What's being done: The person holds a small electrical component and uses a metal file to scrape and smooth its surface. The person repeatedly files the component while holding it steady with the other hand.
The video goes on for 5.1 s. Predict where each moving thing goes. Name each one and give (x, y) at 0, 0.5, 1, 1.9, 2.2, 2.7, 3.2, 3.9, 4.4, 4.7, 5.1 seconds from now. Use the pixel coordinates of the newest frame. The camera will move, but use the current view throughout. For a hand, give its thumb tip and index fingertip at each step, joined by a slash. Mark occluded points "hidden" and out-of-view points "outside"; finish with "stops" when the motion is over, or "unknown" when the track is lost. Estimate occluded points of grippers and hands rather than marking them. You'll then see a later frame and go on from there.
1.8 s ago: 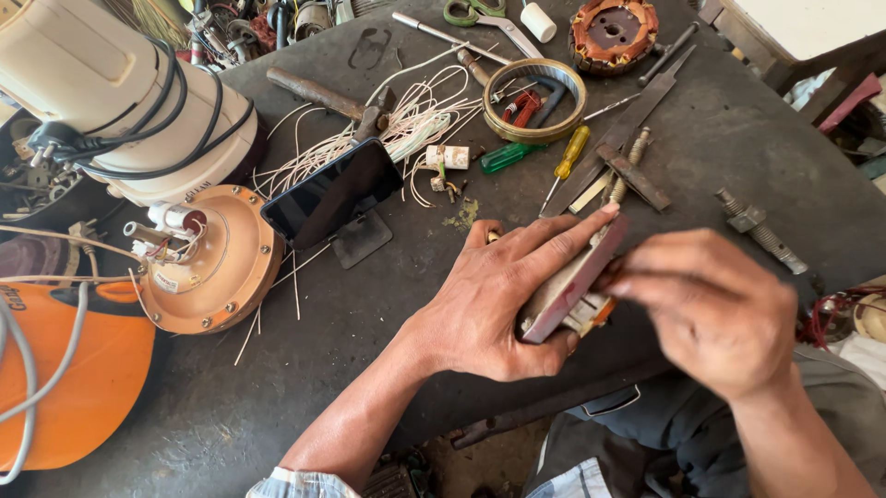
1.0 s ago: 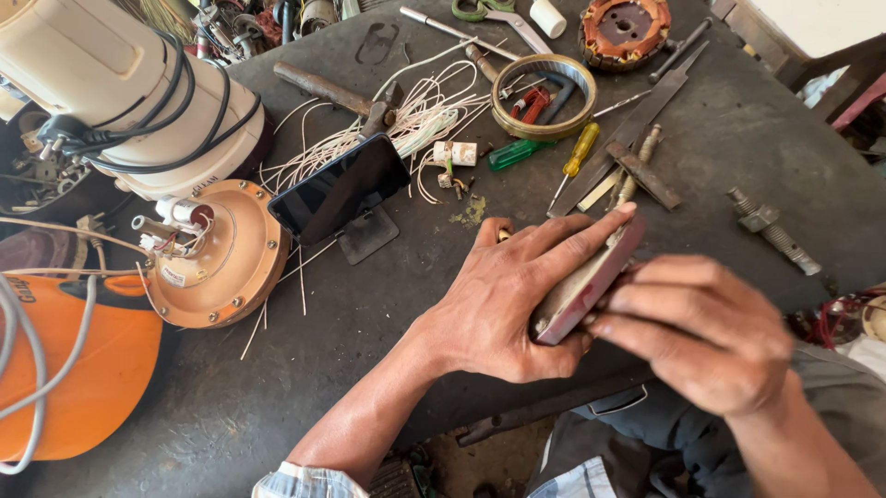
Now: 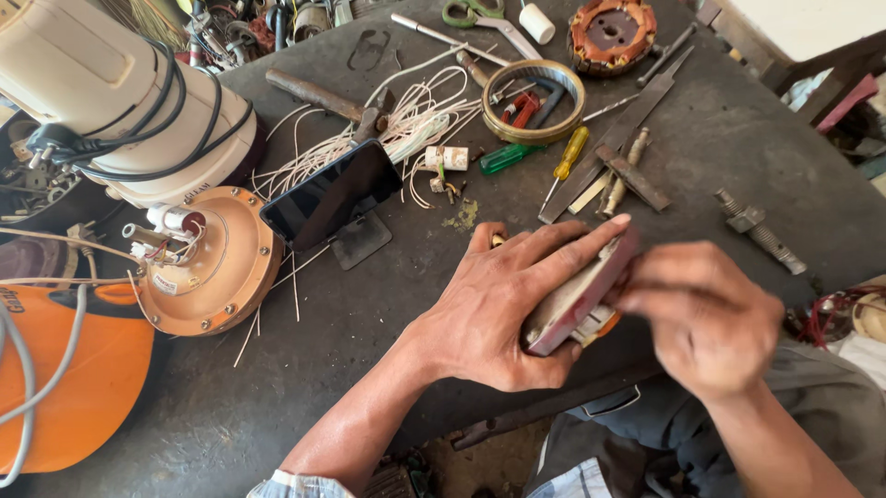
small dark abrasive strip: (623, 263) (620, 266) (625, 268) (631, 268) (633, 268) (630, 267) (622, 268) (620, 267) (623, 266) (625, 265) (644, 265)
left hand: (557, 364)/(611, 214) (560, 364)/(602, 214) (549, 365)/(609, 217) (555, 369)/(618, 222) (558, 367)/(614, 221) (556, 362)/(611, 221) (548, 362)/(595, 223) (557, 353)/(602, 205) stops
right hand: (645, 280)/(632, 288) (636, 283)/(622, 282) (632, 285)/(616, 286) (647, 293)/(632, 302) (652, 281)/(634, 287) (650, 267)/(641, 268) (623, 297)/(627, 276) (625, 290)/(625, 282) (605, 307)/(609, 304) (614, 294)/(621, 297) (610, 310)/(613, 309)

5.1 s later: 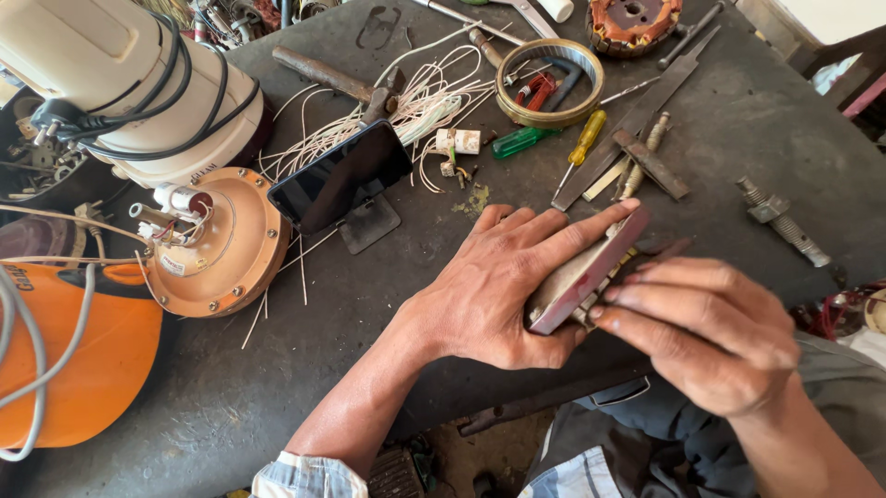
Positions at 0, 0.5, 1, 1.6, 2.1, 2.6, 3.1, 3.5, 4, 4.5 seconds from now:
round motor stator with maroon-rimmed cover: (587, 273) (589, 269) (590, 272) (590, 272) (595, 270) (591, 264) (618, 273) (594, 268) (588, 263) (591, 276)
small dark abrasive strip: (659, 255) (644, 252) (655, 253) (640, 252) (643, 257) hidden hidden hidden (645, 255) (644, 251)
left hand: (567, 341)/(621, 195) (568, 341)/(621, 194) (568, 339)/(624, 194) (570, 345)/(620, 191) (576, 340)/(628, 190) (574, 333)/(620, 188) (594, 334)/(647, 190) (565, 334)/(631, 187) (563, 331)/(627, 182) (561, 345)/(624, 192)
right hand: (621, 300)/(625, 299) (643, 273)/(644, 274) (625, 295)/(620, 297) (641, 265)/(640, 269) (634, 300)/(630, 295) (655, 265)/(650, 258) (671, 267)/(658, 265) (641, 279)/(631, 281) (653, 269)/(641, 270) (646, 266)/(652, 262)

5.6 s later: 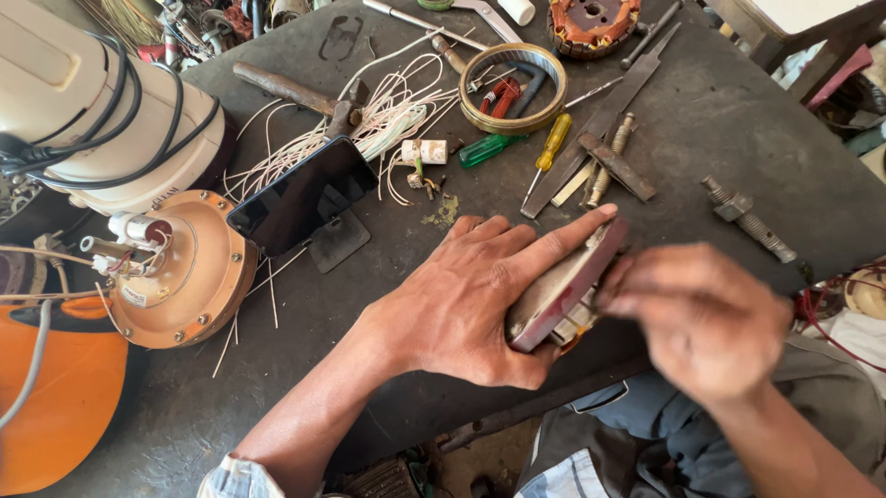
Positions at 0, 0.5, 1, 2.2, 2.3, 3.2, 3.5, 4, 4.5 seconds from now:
small dark abrasive strip: hidden (621, 255) (619, 265) (618, 272) (627, 255) (621, 272) (631, 265) (632, 257) (638, 267)
right hand: (628, 283)/(618, 293) (644, 269)/(629, 265) (633, 283)/(619, 282) (636, 284)/(623, 291) (644, 270)/(630, 275) (616, 296)/(618, 300) (614, 303)/(618, 309) (620, 284)/(622, 288) (614, 320)/(614, 321)

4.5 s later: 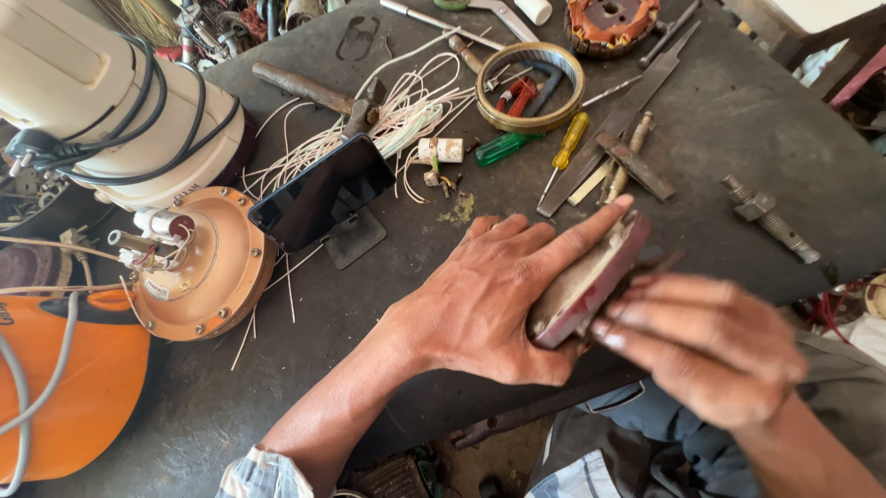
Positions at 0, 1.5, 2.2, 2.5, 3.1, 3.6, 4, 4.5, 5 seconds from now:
small dark abrasive strip: (655, 267) (639, 271) (641, 256) (638, 261) (635, 267) (646, 265) (648, 259) (639, 259) (628, 269)
left hand: (561, 355)/(612, 194) (562, 351)/(613, 190) (574, 355)/(614, 190) (596, 375)/(607, 189) (568, 354)/(606, 194) (556, 353)/(613, 197) (567, 345)/(596, 186) (551, 355)/(591, 192) (563, 344)/(600, 186)
right hand: (629, 320)/(630, 321) (622, 305)/(628, 309) (656, 262)/(650, 262) (654, 271)/(647, 270) (637, 289)/(632, 293) (621, 311)/(616, 306) (615, 319)/(610, 315) (632, 306)/(630, 303) (624, 293)/(621, 296)

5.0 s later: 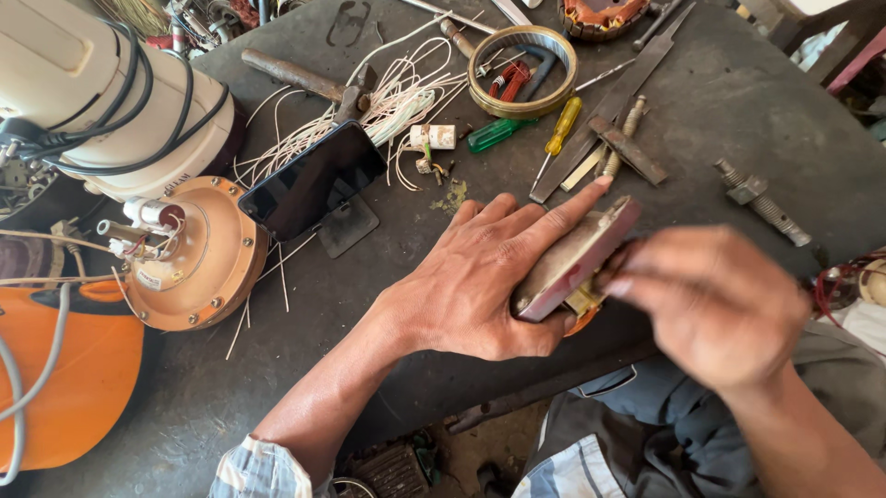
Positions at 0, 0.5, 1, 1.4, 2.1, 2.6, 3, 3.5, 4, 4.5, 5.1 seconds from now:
small dark abrasive strip: (620, 255) (631, 254) (640, 247) (640, 248) (640, 248) (636, 251) (634, 255) (638, 256) (632, 251) stops
right hand: (616, 278)/(614, 281) (649, 262)/(640, 262) (646, 257)/(635, 256) (640, 266)/(629, 269) (630, 280)/(624, 279) (636, 271)/(632, 274) (636, 274)/(630, 276) (620, 290)/(617, 289) (635, 270)/(628, 272) (616, 287)/(614, 289) (642, 276)/(629, 280)

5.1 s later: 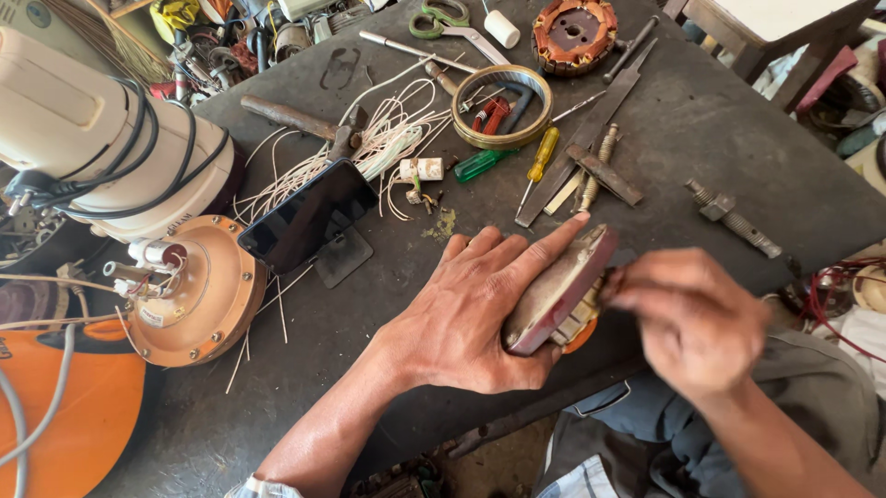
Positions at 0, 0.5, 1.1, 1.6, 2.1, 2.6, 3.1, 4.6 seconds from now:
right hand: (629, 292)/(617, 296) (612, 307)/(608, 315) (607, 304)/(607, 309) (626, 291)/(615, 297) (602, 314)/(602, 317) (599, 314)/(602, 316) (588, 327)/(594, 323) (602, 326)/(607, 324)

